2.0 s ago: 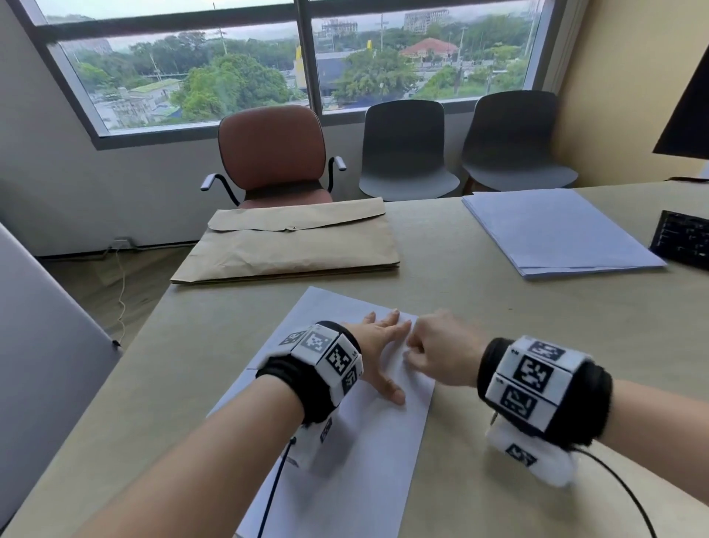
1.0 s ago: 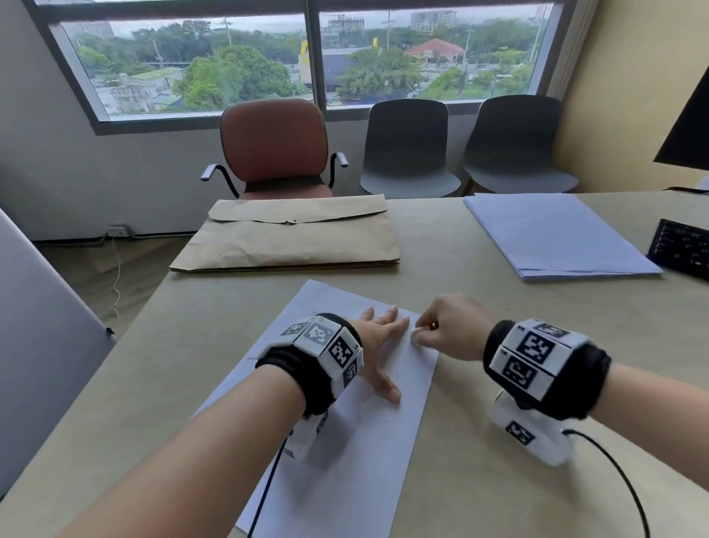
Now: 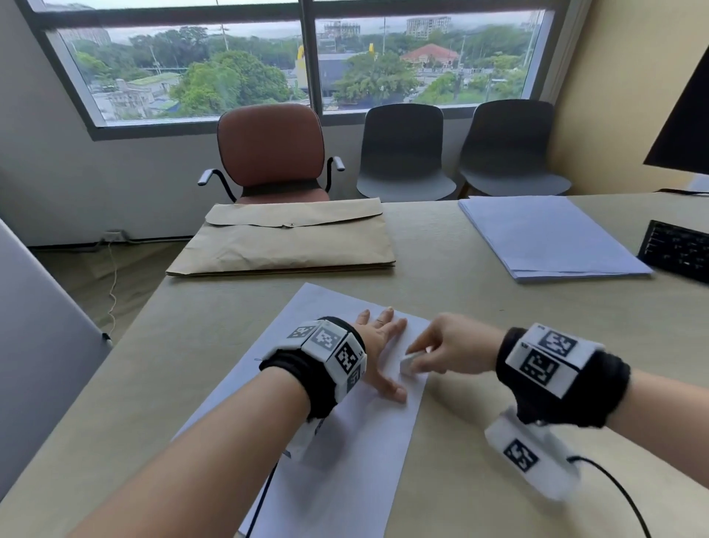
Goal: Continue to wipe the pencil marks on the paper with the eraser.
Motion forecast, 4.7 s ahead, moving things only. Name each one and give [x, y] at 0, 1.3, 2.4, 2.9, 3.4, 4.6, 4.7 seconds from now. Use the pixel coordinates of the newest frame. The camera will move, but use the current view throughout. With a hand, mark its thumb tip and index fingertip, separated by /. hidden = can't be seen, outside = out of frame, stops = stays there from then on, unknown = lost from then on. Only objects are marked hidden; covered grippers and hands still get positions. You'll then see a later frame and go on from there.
small white eraser: [408, 365] [425, 339] [412, 340] [403, 345] [456, 302] [475, 306] [477, 304]
white paper sheet with pencil marks: [323, 424] [323, 424] [323, 424] [323, 424] [323, 424] [320, 398] [321, 397]
left hand: [400, 400]/[403, 317] [399, 404]/[403, 317] [398, 409]/[403, 317] [397, 406]/[403, 315] [352, 323]/[359, 290] [265, 353]/[315, 319] [266, 352]/[315, 317]
right hand: [401, 359]/[399, 355] [418, 336]/[418, 342] [404, 339]/[412, 346] [399, 347]/[408, 361] [450, 296]/[451, 313] [476, 299]/[465, 310] [478, 297]/[470, 310]

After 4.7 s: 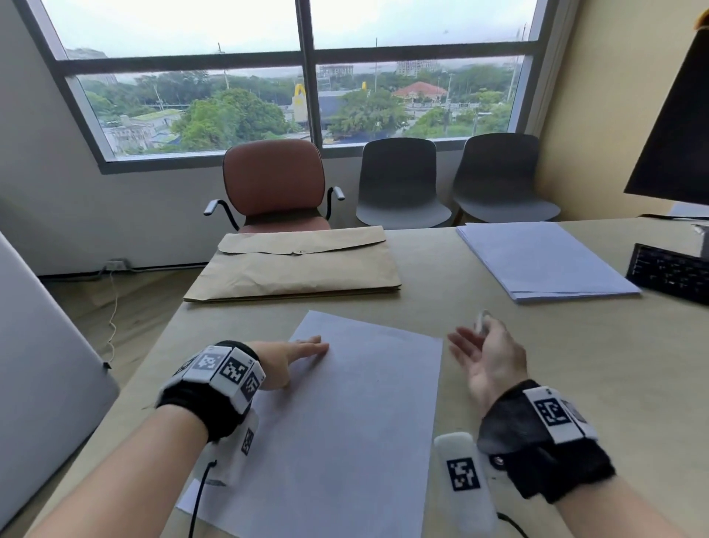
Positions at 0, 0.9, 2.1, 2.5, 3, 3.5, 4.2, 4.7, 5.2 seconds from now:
small white eraser: [481, 323] [395, 321] [303, 407] [300, 410] [302, 395] [307, 369] [302, 378] [298, 400] [307, 402]
white paper sheet with pencil marks: [341, 413] [353, 420] [358, 422] stops
left hand: [283, 373]/[328, 339] [319, 407]/[327, 349] [304, 435]/[303, 337] [303, 437]/[303, 338] [302, 436]/[303, 337] [302, 438]/[302, 339] stops
right hand: [482, 316]/[475, 328] [392, 314]/[387, 322] [302, 400]/[323, 399] [300, 408]/[320, 409] [306, 389]/[320, 396] [304, 367]/[322, 381] [298, 374]/[303, 377] [297, 398]/[299, 399] [303, 397]/[305, 396]

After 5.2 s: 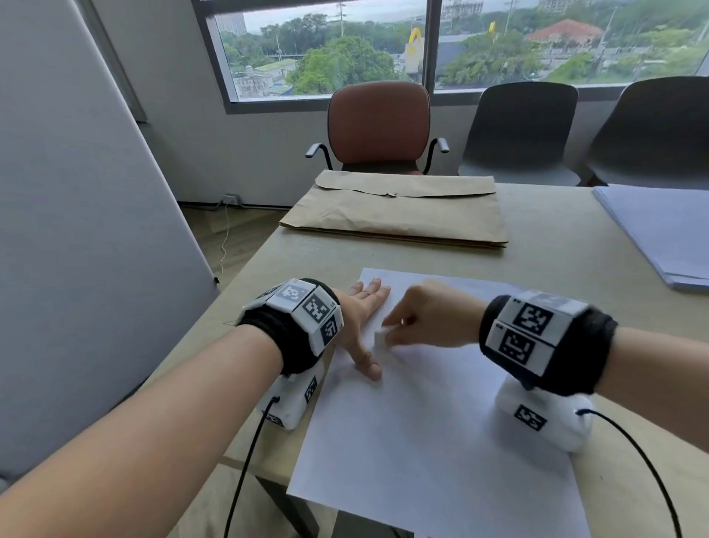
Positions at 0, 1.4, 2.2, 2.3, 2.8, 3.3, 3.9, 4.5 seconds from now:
small white eraser: [382, 338] [392, 348] [406, 326] [411, 313] [404, 353] [397, 343] [383, 337] [406, 308]
right hand: [380, 331]/[381, 332] [385, 345]/[402, 352] [399, 321]/[432, 330] [402, 308]/[431, 320] [399, 346]/[426, 356] [392, 336]/[418, 347] [383, 318]/[393, 322] [396, 303]/[422, 314]

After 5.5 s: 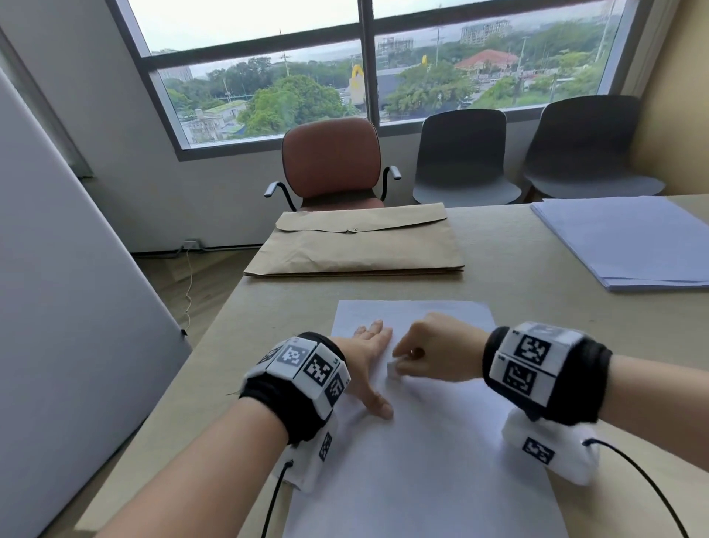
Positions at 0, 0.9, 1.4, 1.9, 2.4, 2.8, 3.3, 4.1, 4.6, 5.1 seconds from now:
small white eraser: [394, 367] [397, 340] [400, 346] [402, 352] [410, 354] [406, 363] [401, 385] [423, 361] [422, 362] [416, 391]
right hand: [393, 359]/[424, 365] [392, 337]/[417, 353] [385, 356]/[396, 366] [399, 342]/[423, 345] [404, 345]/[433, 358] [400, 353]/[431, 364] [397, 375]/[432, 385] [417, 352]/[435, 361] [419, 349]/[452, 359] [416, 383]/[444, 387]

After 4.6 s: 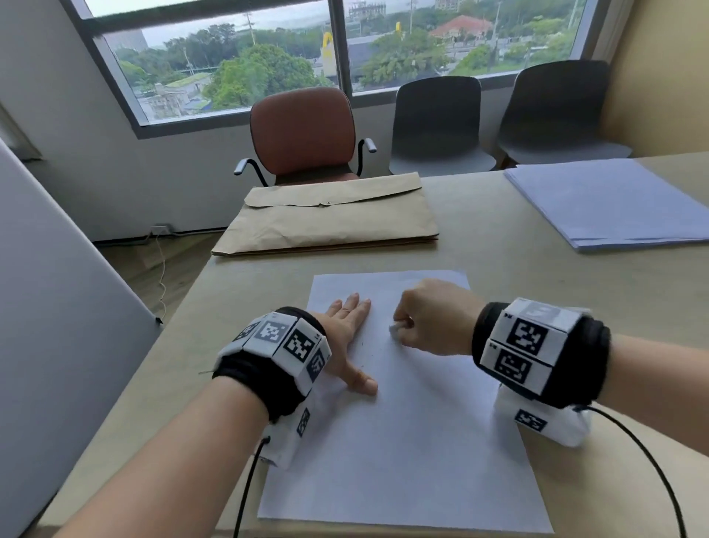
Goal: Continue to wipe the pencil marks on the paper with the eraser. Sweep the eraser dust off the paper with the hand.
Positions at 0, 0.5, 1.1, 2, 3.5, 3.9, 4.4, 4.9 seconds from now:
small white eraser: [397, 331] [391, 359] [409, 322] [390, 364] [372, 307] [318, 342] [341, 306] [349, 301]
left hand: [373, 391]/[367, 297] [373, 392]/[365, 298] [372, 394]/[366, 297] [372, 399]/[367, 301] [301, 330]/[336, 293] [297, 330]/[335, 294] [297, 338]/[323, 276] [339, 357]/[340, 280]
right hand: [394, 318]/[426, 325] [391, 351]/[419, 353] [405, 315]/[426, 326] [387, 358]/[420, 363] [376, 297]/[354, 309] [319, 330]/[310, 354] [342, 293]/[324, 308] [342, 302]/[353, 310]

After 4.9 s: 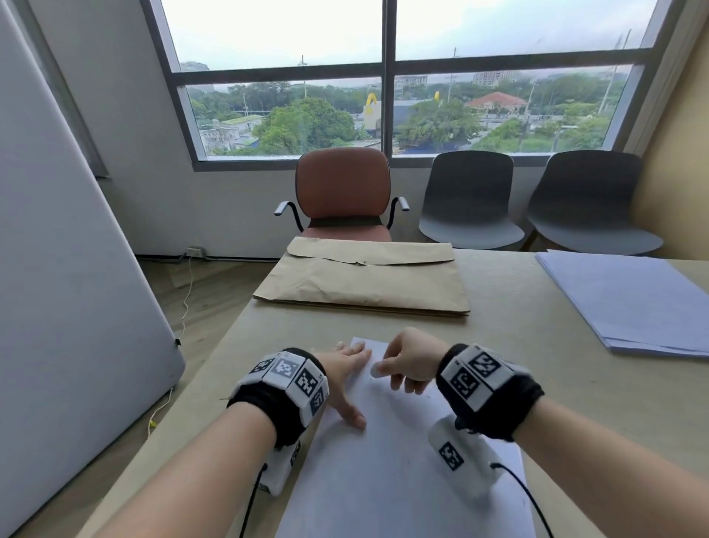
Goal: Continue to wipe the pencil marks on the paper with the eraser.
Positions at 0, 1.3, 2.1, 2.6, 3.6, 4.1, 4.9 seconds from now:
small white eraser: [379, 369] [364, 395] [370, 408] [376, 386] [382, 413] [385, 401] [386, 414]
left hand: [363, 425]/[370, 344] [362, 429]/[369, 345] [362, 426]/[369, 344] [362, 427]/[368, 344] [362, 427]/[369, 344] [380, 437]/[384, 352] [380, 436]/[383, 349]
right hand: [373, 369]/[382, 379] [364, 389]/[387, 403] [370, 406]/[396, 418] [372, 383]/[386, 392] [378, 406]/[410, 420] [382, 399]/[397, 412] [385, 411]/[411, 424]

